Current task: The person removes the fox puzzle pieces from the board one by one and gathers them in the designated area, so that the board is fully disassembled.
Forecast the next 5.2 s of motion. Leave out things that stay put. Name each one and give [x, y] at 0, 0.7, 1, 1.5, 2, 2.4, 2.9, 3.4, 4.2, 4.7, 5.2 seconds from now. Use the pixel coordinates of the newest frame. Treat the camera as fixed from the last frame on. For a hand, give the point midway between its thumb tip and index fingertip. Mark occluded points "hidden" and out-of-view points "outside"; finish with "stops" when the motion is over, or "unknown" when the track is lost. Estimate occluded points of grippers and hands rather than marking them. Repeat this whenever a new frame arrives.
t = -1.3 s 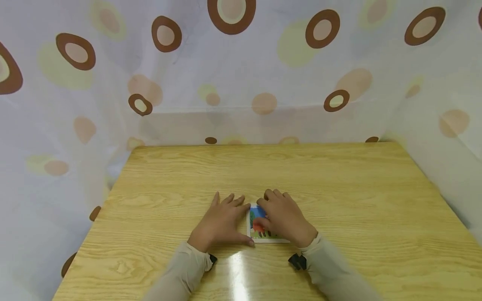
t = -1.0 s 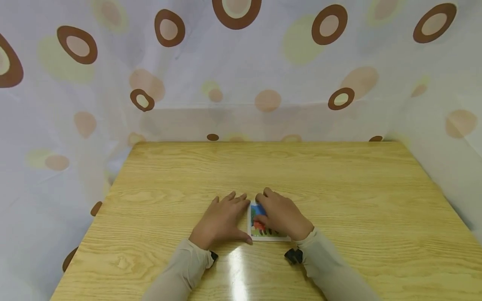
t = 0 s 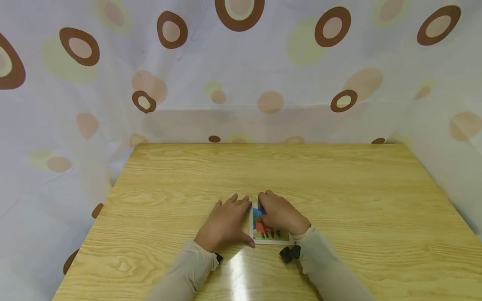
sky and treetop puzzle piece: [258, 213] [257, 212] [257, 212] [257, 210] [260, 210] [282, 198] [299, 202] stops
right hand: [263, 212] [261, 210] [261, 210] [261, 208] [261, 206] [283, 194] [301, 197] [300, 197] [275, 202] [269, 208] [271, 209]

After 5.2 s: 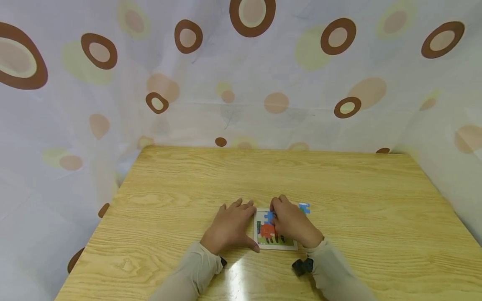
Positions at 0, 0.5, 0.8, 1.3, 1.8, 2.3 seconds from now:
sky and fox ear puzzle piece: [271, 216] [271, 216] [272, 215] [272, 215] [273, 214] [300, 204]
left hand: [263, 227] [268, 236] [273, 239] stops
right hand: [276, 214] [277, 213] [277, 213] [276, 211] [276, 210] [303, 199]

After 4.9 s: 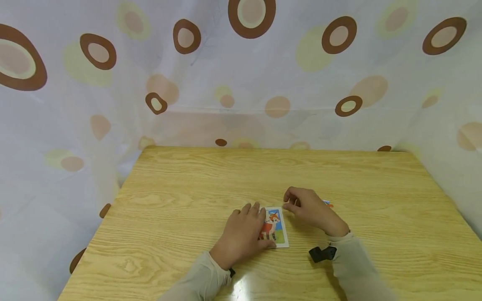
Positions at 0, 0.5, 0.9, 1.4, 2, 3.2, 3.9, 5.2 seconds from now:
fox face puzzle piece: [274, 215] [274, 215] [275, 215] [274, 215] [276, 212] [344, 197] [344, 204] [345, 205]
left hand: [274, 224] [272, 229] [272, 228] [272, 230] [272, 229] [273, 227] [255, 223] [262, 223]
right hand: [288, 203] [278, 212] [279, 212] [279, 211] [279, 209] [344, 194] [345, 200] [265, 218]

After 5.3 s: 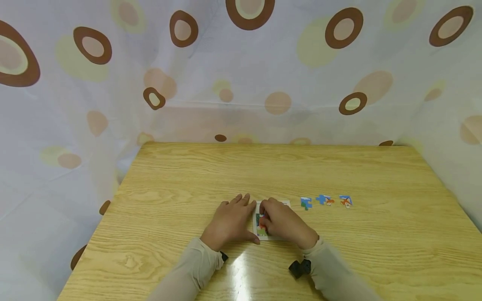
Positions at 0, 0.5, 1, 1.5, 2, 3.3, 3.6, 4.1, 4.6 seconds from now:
fox puzzle board: [273, 220] [273, 221] [273, 220] [273, 220] [273, 220] [267, 222] [267, 222] [258, 219] [259, 219]
tree and fox rump puzzle piece: [261, 220] [260, 220] [259, 221] [260, 219] [265, 216] [312, 214] stops
right hand: [266, 216] [266, 217] [264, 216] [264, 215] [268, 215] [315, 209] [319, 208] [318, 208] [298, 204]

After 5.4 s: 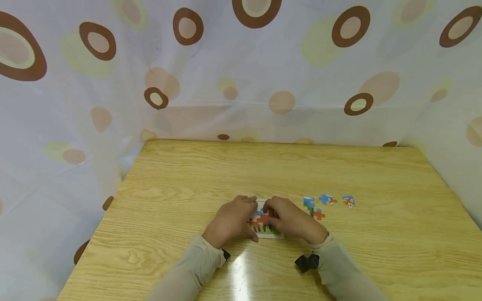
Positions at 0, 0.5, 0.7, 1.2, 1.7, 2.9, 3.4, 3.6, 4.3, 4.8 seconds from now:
fox back puzzle piece: [262, 217] [262, 217] [262, 216] [263, 216] [268, 213] [327, 213] [332, 216] stops
right hand: [268, 214] [267, 212] [267, 212] [268, 208] [275, 203] [329, 206] [335, 210] [333, 210] [324, 197] [291, 204]

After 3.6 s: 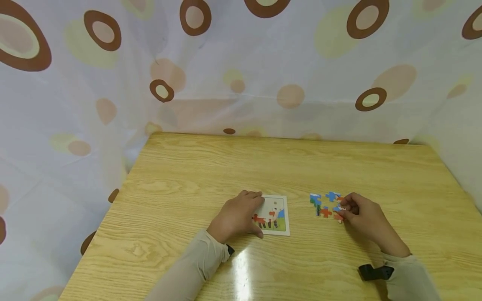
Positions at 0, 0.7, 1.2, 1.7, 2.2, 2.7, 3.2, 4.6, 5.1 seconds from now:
fox chest puzzle piece: [279, 214] [279, 214] [279, 214] [279, 214] [280, 215] [279, 213] [289, 206] [359, 216] [358, 215]
right hand: [341, 208] [332, 195] [298, 201] [284, 209] [284, 213] [284, 210] [294, 204] [362, 212] [363, 212]

